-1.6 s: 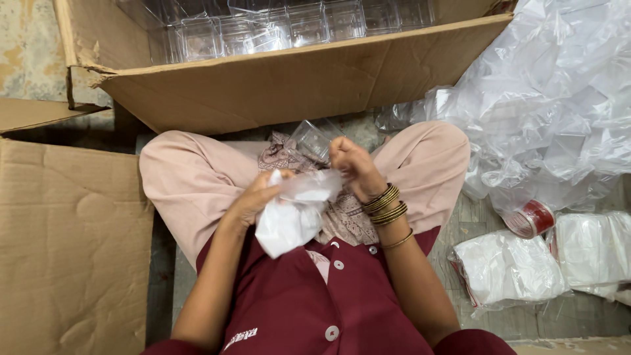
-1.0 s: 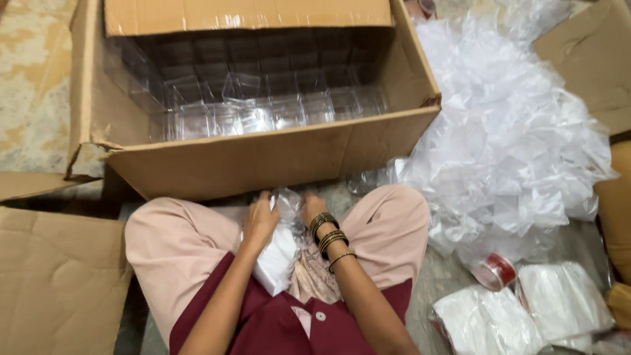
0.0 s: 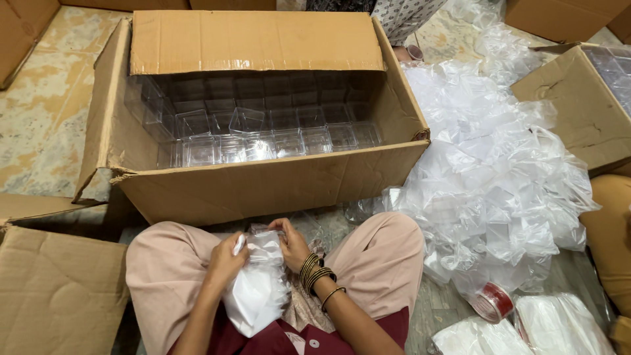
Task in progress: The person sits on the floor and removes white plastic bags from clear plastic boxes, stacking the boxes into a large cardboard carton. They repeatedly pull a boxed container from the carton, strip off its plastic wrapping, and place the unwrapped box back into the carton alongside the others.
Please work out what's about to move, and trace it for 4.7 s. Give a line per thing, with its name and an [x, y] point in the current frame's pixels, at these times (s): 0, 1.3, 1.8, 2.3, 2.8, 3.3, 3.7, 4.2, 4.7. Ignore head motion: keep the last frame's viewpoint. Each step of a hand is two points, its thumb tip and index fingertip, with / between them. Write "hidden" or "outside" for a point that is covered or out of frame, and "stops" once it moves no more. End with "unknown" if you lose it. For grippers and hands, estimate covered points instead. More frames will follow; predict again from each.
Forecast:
bundle of white plastic bags: [252, 296] [304, 259] [315, 255] [310, 267] [276, 204] [269, 223] [271, 234] [277, 235] [276, 231]
thin translucent plastic bag: [266, 254] [317, 245] [369, 227] [515, 161] hidden hidden hidden hidden hidden
clear plastic box: [264, 246] hidden [369, 231] hidden hidden hidden hidden hidden hidden
left hand: [248, 247]/[247, 244] [307, 213]/[308, 221] [307, 207]/[315, 223] [308, 221]/[305, 233] [291, 162]/[288, 160] [296, 203]/[295, 193] [292, 209]/[294, 196] [292, 208]/[293, 196] [295, 204]/[291, 194]
right hand: [276, 235]/[269, 225] [320, 223]/[317, 228] [394, 207]/[390, 213] [513, 178]/[529, 174] [344, 204]/[344, 195] [292, 97]/[290, 95] [284, 148]/[274, 129] [207, 91]/[207, 77] unknown

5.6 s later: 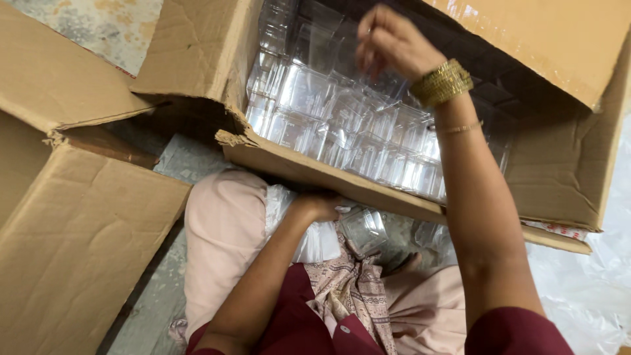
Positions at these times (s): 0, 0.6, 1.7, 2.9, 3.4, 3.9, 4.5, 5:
bundle of white plastic bags: [308, 235] [318, 245] [327, 290] [319, 289] [318, 287] [312, 262] [313, 262] [319, 263]
clear plastic box: hidden [358, 125] [375, 249] [355, 247] [360, 247] [375, 243] [381, 243] [381, 243]
left hand: [338, 219]/[347, 197] [361, 216]/[355, 216] [358, 256]/[364, 230] [351, 243]/[358, 228] [355, 247]/[362, 228] [344, 245]/[340, 234] [349, 229]/[346, 217] [356, 233]/[354, 223]
right hand: [367, 37]/[361, 42] [340, 151]/[340, 88] [381, 290]/[411, 239] [359, 286]/[387, 235] [364, 284]/[395, 235] [373, 269]/[392, 238] [383, 157]/[388, 126] [401, 126]/[401, 120]

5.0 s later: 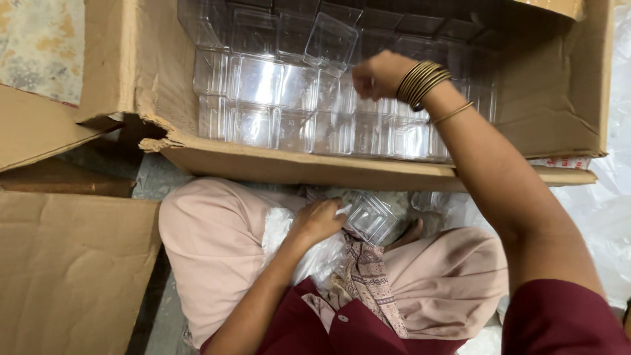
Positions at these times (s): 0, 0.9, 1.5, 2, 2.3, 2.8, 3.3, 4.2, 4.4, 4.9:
bundle of white plastic bags: [311, 251] [310, 239] [310, 272] [331, 286] [323, 279] [320, 280] [321, 278] [301, 252] [307, 250] [318, 242]
clear plastic box: [330, 41] [332, 41] [338, 218] [348, 217] [341, 215] [348, 213] [346, 213] [380, 203] [369, 207] [384, 210]
left hand: [343, 215]/[340, 205] [343, 206]/[349, 205] [306, 212]/[343, 212] [333, 255]/[360, 224] [333, 244]/[354, 211] [345, 250]/[354, 208] [341, 247]/[352, 206] [333, 219]/[337, 202] [338, 227]/[340, 212] [338, 202]/[338, 192]
right hand: [360, 93]/[360, 87] [333, 75]/[338, 31] [342, 271]/[355, 239] [383, 226]/[390, 213] [355, 259]/[381, 216] [355, 260]/[383, 201] [355, 262]/[381, 202] [391, 240]/[419, 199] [379, 242]/[400, 208] [246, 63]/[234, 10]

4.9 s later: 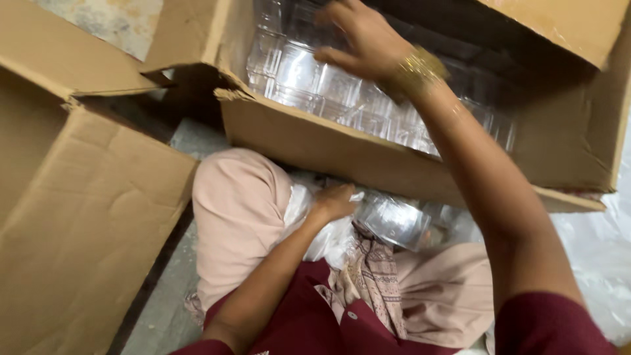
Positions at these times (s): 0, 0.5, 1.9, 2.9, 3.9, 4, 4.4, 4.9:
bundle of white plastic bags: [325, 237] [321, 234] [325, 249] [322, 251] [326, 254] [326, 255] [324, 254] [327, 248]
clear plastic box: hidden [274, 8] [367, 207] [356, 209] [363, 211] stops
left hand: [351, 203]/[352, 194] [347, 198]/[354, 186] [348, 213]/[360, 193] [350, 215]/[359, 198] [355, 225]/[368, 199] [354, 224]/[368, 198] [356, 222]/[367, 197] [358, 219]/[370, 184]
right hand: [315, 57]/[315, 12] [260, 33]/outside [364, 241]/[407, 192] [344, 242]/[379, 192] [349, 246]/[385, 198] [349, 245]/[386, 198] [347, 247]/[383, 198] [351, 242]/[383, 201]

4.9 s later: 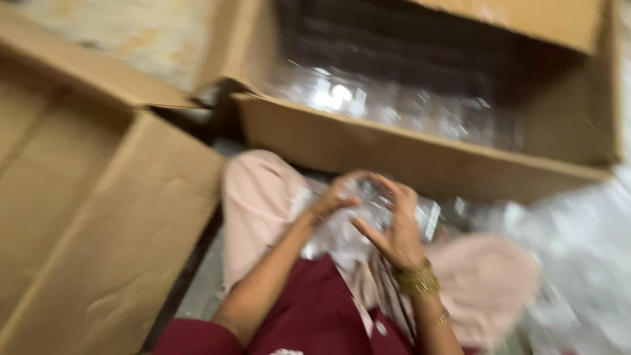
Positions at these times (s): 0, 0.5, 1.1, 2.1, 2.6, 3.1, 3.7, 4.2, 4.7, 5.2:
bundle of white plastic bags: [335, 237] [339, 224] [335, 215] [340, 218] [333, 210] [304, 184] [299, 224] [318, 265] [311, 240] [336, 248]
clear plastic box: [370, 200] [402, 210] [382, 206] stops
clear plastic box: hidden hidden hidden hidden [283, 3] [278, 3] [416, 113] [431, 256] [442, 236] [430, 233]
left hand: [361, 204]/[374, 176] [367, 191]/[374, 186] [365, 192]/[372, 188] [356, 191]/[357, 187] [362, 201]/[361, 197] [358, 188]/[355, 179] [319, 177]/[324, 175] [354, 224]/[357, 211] [372, 201]/[360, 181] [347, 189]/[356, 185]
right hand: [353, 223]/[379, 180] [406, 231]/[420, 204] [403, 189]/[418, 176] outside [276, 25]/outside [282, 47]/outside [409, 170]/[417, 92] [402, 271]/[451, 223] [403, 251]/[451, 202] [336, 262]/[371, 223]

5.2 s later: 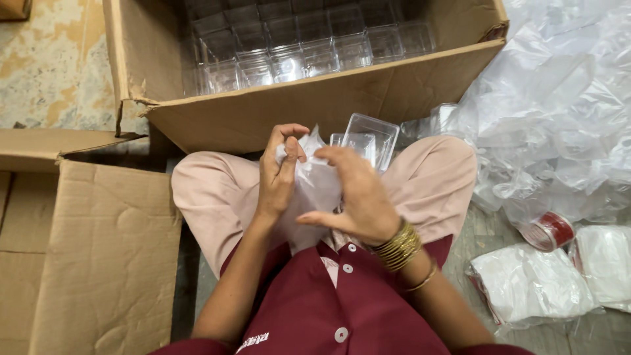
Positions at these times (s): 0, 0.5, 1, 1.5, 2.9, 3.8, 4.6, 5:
bundle of white plastic bags: [308, 197] [310, 218] [317, 220] [325, 232] [332, 212] [332, 197] [325, 202] [323, 204]
left hand: [293, 140]/[303, 135] [317, 170]/[313, 172] [315, 180]/[316, 186] [336, 195]/[335, 194] [343, 159]/[346, 165] [319, 139]/[333, 143] [331, 151]/[333, 153] [329, 155]/[331, 156]
right hand: [307, 206]/[323, 159] [337, 178]/[339, 175] [357, 174]/[349, 176] [408, 189]/[402, 187] [366, 185]/[359, 177] [384, 158]/[385, 122] [350, 162]/[351, 174] [349, 164]/[344, 168]

